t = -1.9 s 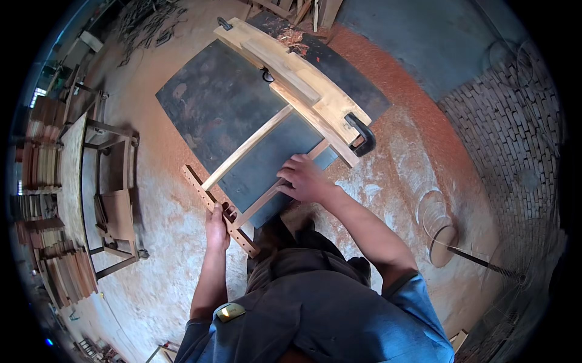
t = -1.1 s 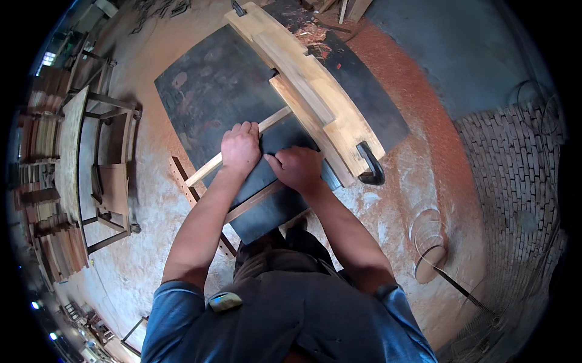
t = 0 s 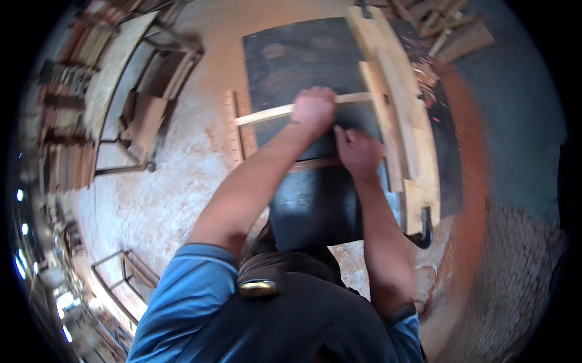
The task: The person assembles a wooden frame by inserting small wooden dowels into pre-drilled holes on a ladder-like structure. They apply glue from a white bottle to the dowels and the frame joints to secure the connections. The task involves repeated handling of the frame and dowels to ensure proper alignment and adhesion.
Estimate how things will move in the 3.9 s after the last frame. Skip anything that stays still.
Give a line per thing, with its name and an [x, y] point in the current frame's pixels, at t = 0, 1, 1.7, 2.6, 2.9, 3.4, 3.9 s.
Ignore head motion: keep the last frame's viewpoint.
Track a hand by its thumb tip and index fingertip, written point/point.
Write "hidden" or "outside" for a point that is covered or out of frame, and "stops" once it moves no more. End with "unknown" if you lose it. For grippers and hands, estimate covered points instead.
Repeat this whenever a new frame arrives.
wooden ladder-like frame with one pale and one brown crossbar: [307, 135] [331, 94] [329, 69] [292, 53] [252, 109] [168, 278] [162, 353]
left hand: [328, 106]/[328, 102] [313, 70]/[316, 65] [308, 53]/[308, 49] [235, 70]/[220, 67] [201, 139]/[201, 141] [211, 267]/[215, 261] [209, 314]/[209, 307]
right hand: [338, 129]/[349, 144] [326, 91]/[334, 101] [317, 69]/[325, 79] [313, 52]/[323, 66] [282, 113]/[293, 104] [208, 332]/[182, 303] outside

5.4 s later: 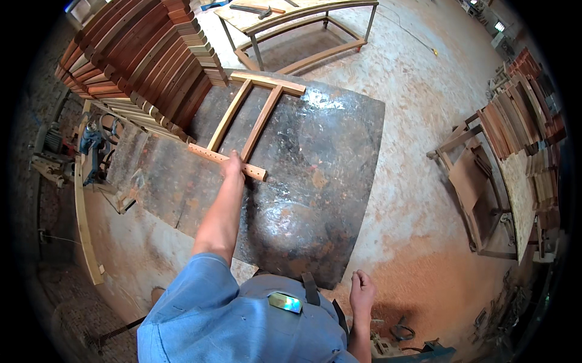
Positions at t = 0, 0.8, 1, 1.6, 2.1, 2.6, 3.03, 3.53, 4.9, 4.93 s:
wooden ladder-like frame with one pale and one brown crossbar: [246, 121] [237, 121] [290, 116] [290, 116] hidden hidden hidden hidden hidden hidden
wooden ladder-like frame with two pale crossbars: hidden hidden hidden [535, 104] [535, 104] [557, 148] [463, 318] [420, 361] outside outside
left hand: [234, 152]/[237, 161] [229, 165]/[226, 169] [324, 165]/[305, 156] [454, 170]/[453, 162] [533, 107]/[530, 111] [537, 144]/[537, 148] [479, 276]/[475, 276] [447, 317]/[442, 315] outside outside
right hand: [356, 276]/[356, 273] [390, 274]/[389, 273] [421, 279]/[417, 281] [429, 286]/[424, 288] [443, 265]/[439, 265] [451, 281]/[448, 281] outside [408, 362]/outside outside outside

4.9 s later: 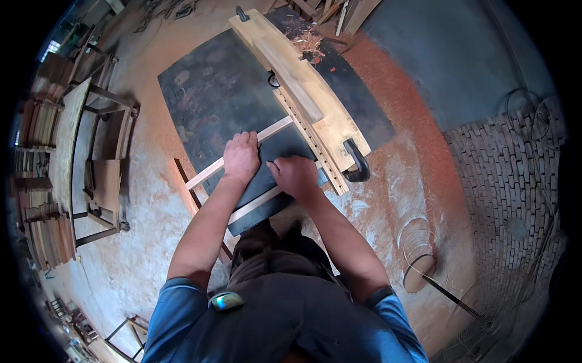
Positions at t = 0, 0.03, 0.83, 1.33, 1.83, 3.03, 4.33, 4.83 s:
wooden ladder-like frame with two pale crossbars: [253, 175] [253, 173] [241, 148] [231, 129] [220, 110] [209, 81] [244, 172] [254, 175]
left hand: [255, 146]/[254, 137] [255, 145]/[254, 137] [240, 124]/[239, 118] [230, 107]/[228, 105] [221, 90]/[219, 89] [206, 65]/[205, 64] [186, 195]/[193, 200] [232, 167]/[221, 148]
right hand: [271, 164]/[281, 170] [270, 164]/[281, 170] [253, 141]/[267, 148] [241, 124]/[254, 130] [229, 106]/[242, 110] [210, 74]/[223, 79] [261, 198]/[263, 193] [275, 176]/[286, 173]

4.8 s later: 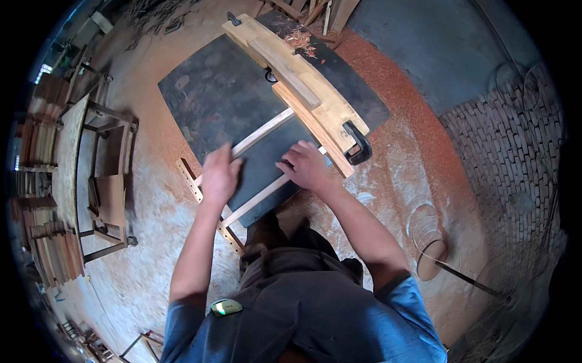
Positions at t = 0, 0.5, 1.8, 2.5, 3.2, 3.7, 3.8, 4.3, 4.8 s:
wooden ladder-like frame with two pale crossbars: [259, 166] [258, 146] [237, 110] [222, 89] [216, 74] [206, 70] [204, 70] [173, 79] [109, 242]
left hand: [237, 162]/[225, 144] [252, 138]/[254, 125] [230, 112]/[232, 101] [216, 94]/[219, 85] [205, 82]/[208, 72] [202, 74]/[204, 66] [202, 72]/[203, 67] [165, 112]/[150, 117] [159, 252]/[157, 256]
right hand: [279, 166]/[289, 163] [271, 154]/[286, 159] [247, 124]/[261, 127] [229, 103]/[244, 106] [216, 89]/[228, 93] [210, 80]/[222, 83] [210, 78]/[222, 81] [206, 76]/[221, 80] [209, 184]/[210, 184]

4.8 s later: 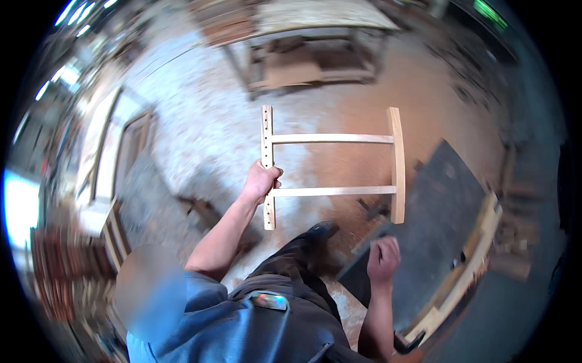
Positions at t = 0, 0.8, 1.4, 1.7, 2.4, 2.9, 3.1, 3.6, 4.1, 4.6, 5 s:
wooden ladder-like frame with two pale crossbars: [333, 165] [103, 243] [115, 237] [122, 242] [102, 190] hidden hidden hidden hidden hidden hidden
wooden ladder-like frame with darker brown rails: hidden hidden hidden hidden outside outside outside outside outside [331, 85] [382, 201]
left hand: [282, 172]/[277, 169] [127, 264]/[129, 265] [133, 260]/[140, 270] [137, 268]/[143, 267] [168, 91]/[166, 88] outside outside outside [213, 1]/[216, 0] [272, 69]/[277, 76] [346, 147]/[348, 155]
right hand: [377, 242]/[377, 243] [282, 226]/[291, 232] [256, 213]/[265, 220] [258, 202]/[269, 204] [316, 137]/[321, 143] [332, 151]/[329, 156] [322, 152]/[318, 158] [318, 146]/[315, 152] [318, 159]/[314, 165] [322, 172]/[326, 175] [362, 236]/[373, 240]

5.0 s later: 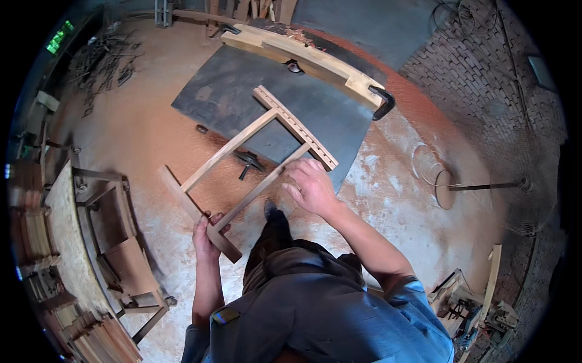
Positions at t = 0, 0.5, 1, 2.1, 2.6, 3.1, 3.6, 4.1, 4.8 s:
wooden ladder-like frame with darker brown rails: [247, 172] [289, 151] [321, 141] [313, 120] [296, 113] [282, 106] [265, 98] [251, 93] [237, 86]
left hand: [202, 218]/[208, 213] [245, 205]/[250, 206] [278, 200]/[282, 202] [292, 110]/[287, 109] [274, 104]/[271, 102] [260, 100]/[257, 97] [244, 91]/[241, 90] [232, 86]/[229, 86] [218, 80]/[216, 80]
right hand: [289, 187]/[290, 175] [317, 155]/[321, 152] [327, 131]/[331, 131] [312, 122]/[323, 123] [297, 115]/[307, 115] [282, 107]/[292, 108] [264, 99]/[272, 101] [249, 94]/[258, 96] [234, 86]/[242, 89]

